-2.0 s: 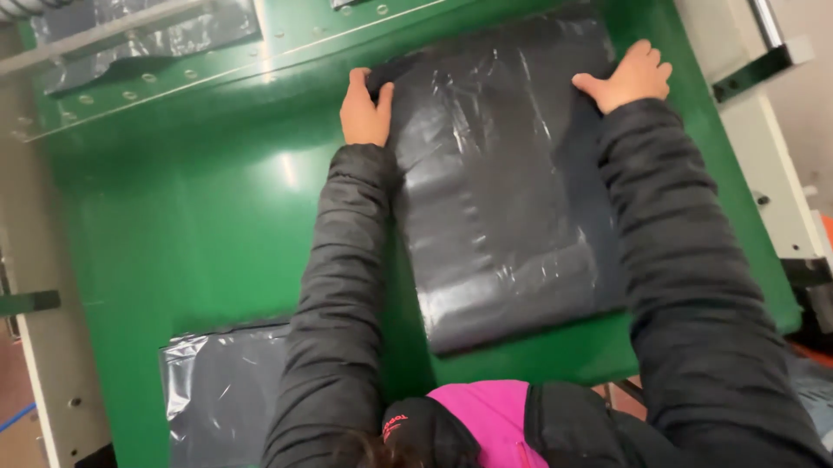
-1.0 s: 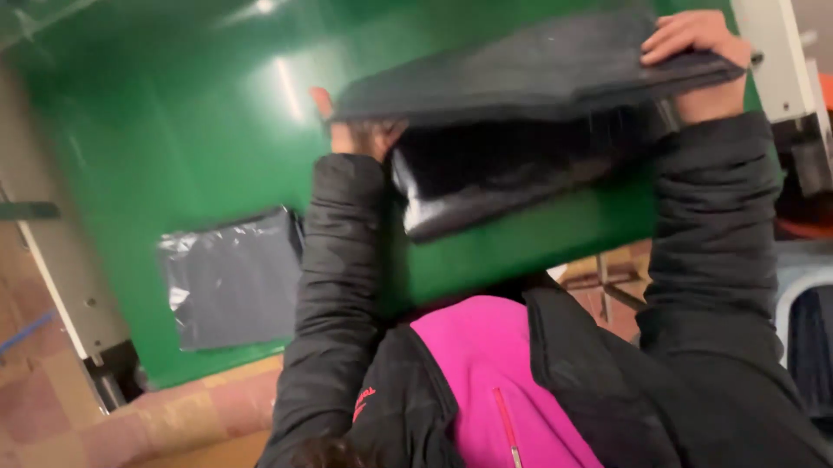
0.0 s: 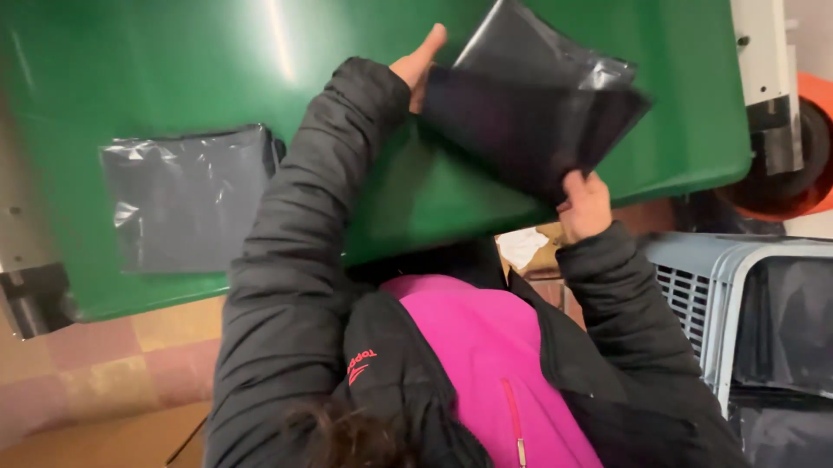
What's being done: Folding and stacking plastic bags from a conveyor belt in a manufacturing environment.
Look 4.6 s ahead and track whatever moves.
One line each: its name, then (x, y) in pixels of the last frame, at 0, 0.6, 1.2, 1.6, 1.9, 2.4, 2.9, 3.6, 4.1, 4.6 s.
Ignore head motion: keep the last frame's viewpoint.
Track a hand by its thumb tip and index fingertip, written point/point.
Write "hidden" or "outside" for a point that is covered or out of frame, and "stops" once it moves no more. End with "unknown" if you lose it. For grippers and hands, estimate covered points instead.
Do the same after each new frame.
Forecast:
dark gray plastic bag bundle: (534, 104) (554, 120) (205, 188) (240, 200) (380, 219) (809, 414) hidden hidden hidden hidden
glossy black plastic bag bundle: (186, 202) (186, 202) (213, 207) (238, 213) (371, 224) (796, 410) hidden hidden hidden hidden
glossy black plastic bag bundle: outside outside outside outside outside outside outside outside (198, 252) (225, 128)
dark gray plastic bag bundle: outside outside outside outside outside outside outside outside (548, 83) (543, 74)
left hand: (450, 49)/(460, 106) (486, 137)/(476, 128) (107, 195)/(80, 197) (185, 198)/(166, 185) (330, 229)/(314, 201) (345, 219)/(341, 212) (322, 285)/(322, 278) (305, 289)/(317, 277) (265, 357)/(256, 338) (85, 209)/(86, 179)
right hand: (570, 178)/(562, 170) (585, 149)/(585, 147) (253, 180)/(250, 148) (272, 207)/(276, 108) (413, 198)/(417, 146) (797, 442)/(825, 414) unknown

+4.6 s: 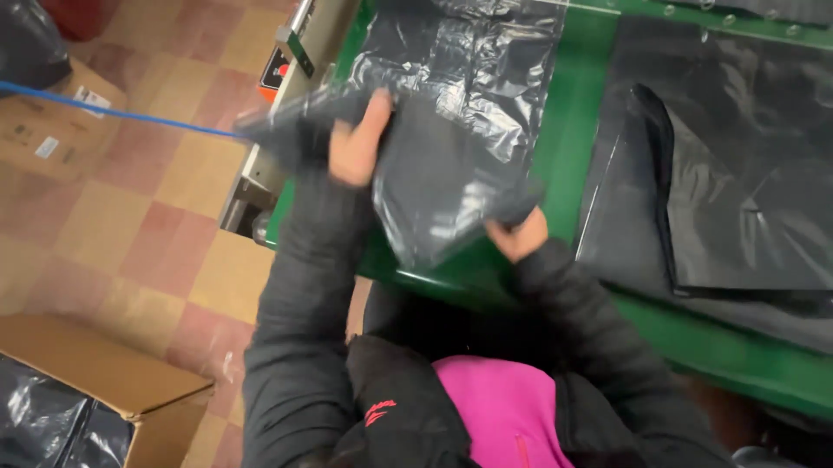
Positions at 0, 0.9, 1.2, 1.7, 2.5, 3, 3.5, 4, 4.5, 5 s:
glossy black plastic bag bundle: (436, 124) (461, 178) (467, 176) (472, 176) (473, 186) (435, 218) (430, 222) (456, 210) (364, 211) (402, 178)
dark gray plastic bag bundle: (722, 182) (722, 182) (722, 182) (722, 182) (722, 182) (722, 182) (722, 182) (722, 182) (722, 182) (673, 193)
left hand: (382, 108)/(390, 94) (336, 228)/(331, 223) (343, 215)/(334, 205) (356, 220)/(348, 212) (450, 122)/(469, 125) (322, 145)/(328, 136) (330, 260)/(339, 250) (393, 193)/(404, 210) (357, 175)/(343, 141) (607, 126)/(628, 120)
right hand: (488, 217)/(488, 194) (570, 173)/(569, 183) (581, 110)/(582, 103) (574, 107)/(599, 77) (560, 107)/(570, 92) (499, 274)/(493, 269) (411, 294)/(408, 254) (452, 287)/(444, 270) (531, 314)/(535, 296) (617, 270)/(614, 261)

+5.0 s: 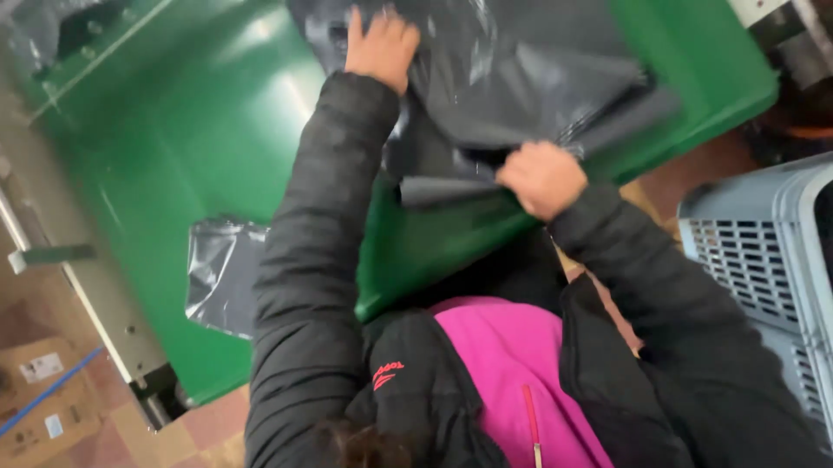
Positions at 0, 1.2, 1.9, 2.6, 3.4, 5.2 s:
glossy black plastic bag bundle: (232, 276) (232, 276) (232, 276) (232, 276) (232, 276) (336, 255)
dark gray plastic bag bundle: (501, 85) (458, 77) (467, 61) (526, 123) (563, 104) (336, 244)
left hand: (401, 56)/(413, 34) (320, 35)/(308, 29) (473, 67)/(455, 31) (449, 196)/(410, 165) (472, 90)/(479, 116) (292, 252)/(275, 241)
right hand: (516, 187)/(507, 183) outside unknown

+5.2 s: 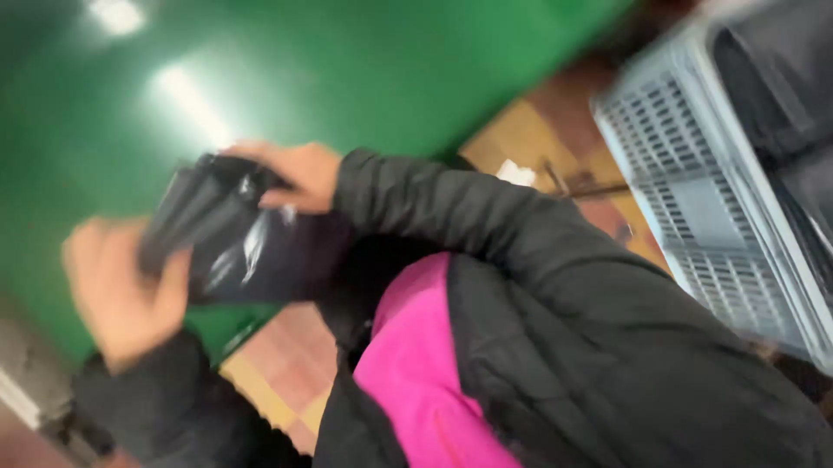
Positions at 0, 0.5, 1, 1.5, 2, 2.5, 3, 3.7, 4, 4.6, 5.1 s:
glossy black plastic bag bundle: outside outside outside outside outside (220, 289) (225, 315) (176, 118) (211, 140) (239, 117) (241, 120)
dark gray plastic bag bundle: hidden hidden hidden outside (496, 20) outside outside stops
left hand: (183, 250)/(154, 240) (275, 233)/(253, 218) (313, 255)/(304, 246) (314, 296)/(323, 289) (235, 338)/(252, 304) (231, 458)/(250, 393) outside (120, 288)/(115, 316) (169, 336)/(164, 352) (168, 313)/(166, 317) (181, 299)/(162, 319)

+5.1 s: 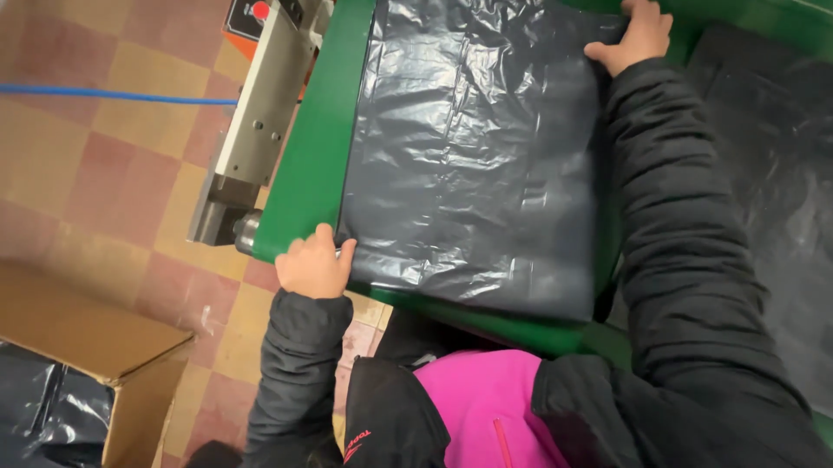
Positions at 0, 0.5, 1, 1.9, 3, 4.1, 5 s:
glossy black plastic bag bundle: (475, 156) (477, 185) (450, 226) (434, 218) (384, 191) (398, 188) (398, 188)
dark gray plastic bag bundle: (768, 208) (768, 208) (768, 208) (768, 208) (668, 287) (677, 204) (679, 194)
left hand: (351, 239)/(331, 238) (435, 138)/(453, 131) (307, 171)/(340, 160) (335, 311)/(340, 307) (498, 250)/(490, 230) (590, 216)/(598, 184) (601, 167)/(624, 180)

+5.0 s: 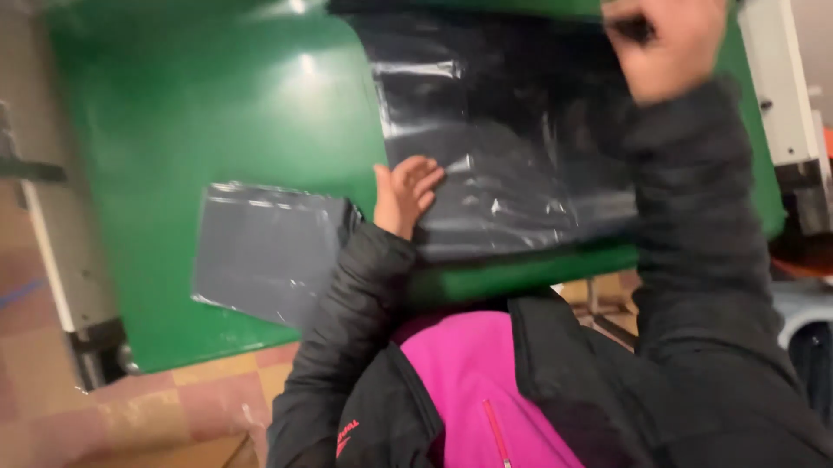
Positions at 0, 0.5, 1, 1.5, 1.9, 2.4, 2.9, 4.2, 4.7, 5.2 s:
glossy black plastic bag bundle: (271, 254) (271, 254) (271, 254) (271, 254) (271, 254) (271, 254) (338, 241) hidden hidden hidden
dark gray plastic bag bundle: (501, 137) (534, 214) (561, 242) (596, 223) (600, 219) (366, 268) (301, 263) hidden hidden hidden
glossy black plastic bag bundle: outside outside outside outside outside outside outside outside outside (273, 288)
dark gray plastic bag bundle: hidden hidden hidden hidden hidden hidden hidden (485, 143) (581, 252) (562, 168)
left hand: (380, 165)/(425, 157) (403, 203)/(398, 175) (499, 344)/(493, 332) (525, 194)/(516, 206) (544, 194)/(526, 179) (272, 313)/(253, 301) unknown
right hand: (633, 77)/(629, 60) (648, 268)/(633, 259) (539, 336)/(525, 305) (662, 296)/(637, 268) (655, 273)/(632, 254) (429, 288)/(452, 246) (319, 298)/(335, 255) (595, 377)/(609, 364) (578, 346)/(539, 337) (720, 110)/(698, 100)

